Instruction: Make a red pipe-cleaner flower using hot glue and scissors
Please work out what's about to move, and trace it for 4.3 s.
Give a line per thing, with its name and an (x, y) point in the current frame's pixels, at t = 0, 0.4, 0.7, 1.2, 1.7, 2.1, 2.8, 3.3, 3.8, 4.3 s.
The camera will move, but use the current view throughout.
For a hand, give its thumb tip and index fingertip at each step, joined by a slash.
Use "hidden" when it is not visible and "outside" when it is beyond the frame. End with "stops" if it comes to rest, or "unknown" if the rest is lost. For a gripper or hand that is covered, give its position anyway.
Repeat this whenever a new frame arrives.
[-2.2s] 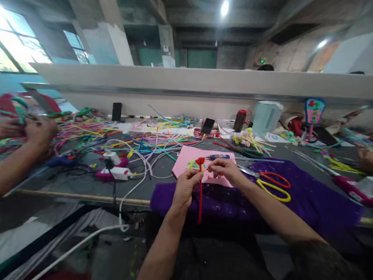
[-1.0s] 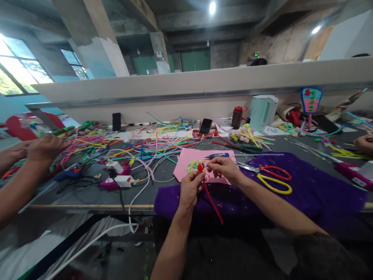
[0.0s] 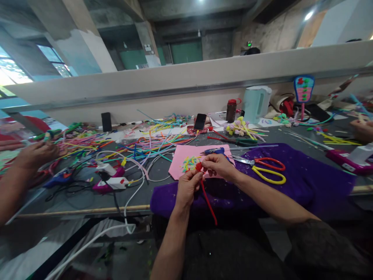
left hand: (202, 174)/(203, 177) (202, 174)/(203, 177) (202, 174)/(202, 177) (203, 174)/(203, 178) (202, 174)/(203, 176) (202, 174)/(203, 176) (197, 172)/(199, 173) (193, 172)/(195, 170) (194, 173)/(196, 171) (193, 172)/(193, 174)
right hand: (203, 164)/(203, 168) (203, 163)/(203, 168) (204, 161)/(203, 166) (203, 164)/(204, 168) (203, 164)/(204, 169) (202, 164)/(205, 170) (204, 161)/(203, 168) (198, 176)/(198, 177) (196, 180)/(198, 180) (197, 182)/(200, 183)

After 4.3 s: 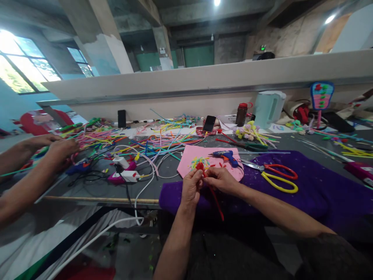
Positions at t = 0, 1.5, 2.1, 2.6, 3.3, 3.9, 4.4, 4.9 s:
right hand: (206, 181)/(209, 183) (206, 177)/(209, 179) (207, 176)/(210, 180) (207, 177)/(209, 180) (208, 178)/(207, 180) (232, 156)/(230, 159) (211, 164)/(214, 163) (217, 164)/(214, 161)

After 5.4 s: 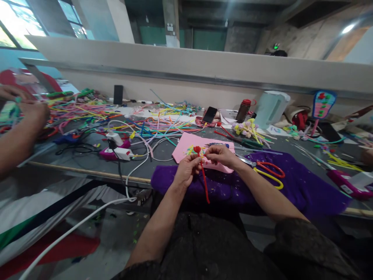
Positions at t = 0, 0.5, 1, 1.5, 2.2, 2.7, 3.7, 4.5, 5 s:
blue hot glue gun: (220, 145) (220, 145) (220, 145) (220, 145) (220, 145) (220, 145) (221, 147) (231, 127) (220, 139)
right hand: (207, 158)/(207, 157) (205, 161)/(203, 161) (205, 159)/(203, 160) (203, 161)/(204, 162) (206, 161)/(204, 162) (207, 153)/(203, 155) (222, 152)/(229, 154) (234, 134)/(231, 137) (219, 157)/(218, 146)

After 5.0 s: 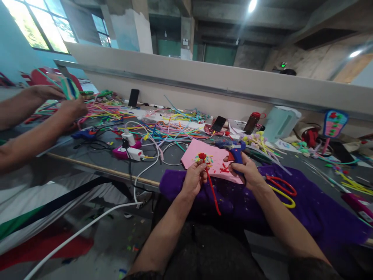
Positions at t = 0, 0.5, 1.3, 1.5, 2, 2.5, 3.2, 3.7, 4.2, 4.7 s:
blue hot glue gun: (233, 148) (230, 161) (232, 164) (231, 165) (231, 165) (231, 165) (228, 167) stops
right hand: (232, 166)/(231, 155) (230, 178)/(227, 167) (233, 176)/(230, 165) (231, 180)/(228, 171) (231, 180)/(229, 170) (230, 180)/(229, 175) (229, 181)/(228, 179) stops

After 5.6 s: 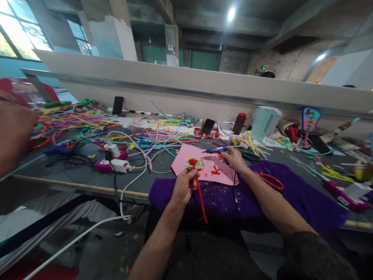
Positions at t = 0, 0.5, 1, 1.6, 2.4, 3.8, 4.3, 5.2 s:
red pipe-cleaner flower with stem: (199, 188) (198, 191) (198, 192) (194, 194) (199, 193) (199, 192) (200, 191) (200, 194)
blue hot glue gun: (222, 150) (214, 157) stops
left hand: (197, 170)/(195, 171) (197, 171)/(197, 171) (198, 171)/(199, 173) (199, 171)/(200, 174) (199, 170)/(198, 171) (198, 169)/(199, 173) (199, 170)/(200, 173) (200, 171)/(201, 176)
right hand: (221, 153)/(222, 152) (208, 165)/(206, 163) (204, 170)/(203, 170) (212, 165)/(210, 164) (203, 171)/(202, 170) (205, 172)/(201, 172) stops

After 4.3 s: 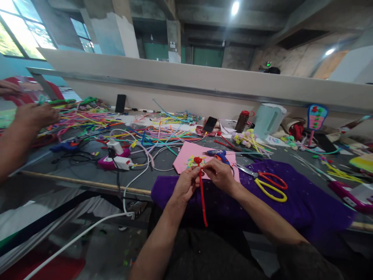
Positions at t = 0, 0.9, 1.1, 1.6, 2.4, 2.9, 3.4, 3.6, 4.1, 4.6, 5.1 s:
red pipe-cleaner flower with stem: (202, 189) (202, 192) (200, 193) (196, 195) (192, 192) (191, 192) (191, 192) (191, 192) (190, 192) (191, 193) (204, 190)
left hand: (201, 168)/(201, 171) (202, 169)/(203, 174) (201, 169)/(203, 176) (202, 170)/(202, 176) (206, 172)/(204, 177) (208, 172)/(204, 179) (207, 171)/(205, 179) (208, 172)/(204, 180) (208, 173)/(204, 178) (204, 170)/(202, 176) (204, 172)/(200, 172)
right hand: (206, 170)/(202, 171) (206, 172)/(202, 172) (205, 172)/(203, 171) (210, 168)/(209, 168) (217, 165)/(215, 165) (216, 168)/(214, 169) (215, 168)/(213, 169) (214, 168)/(212, 169) (214, 168)/(212, 170) (221, 159)/(215, 155) (208, 169)/(208, 171)

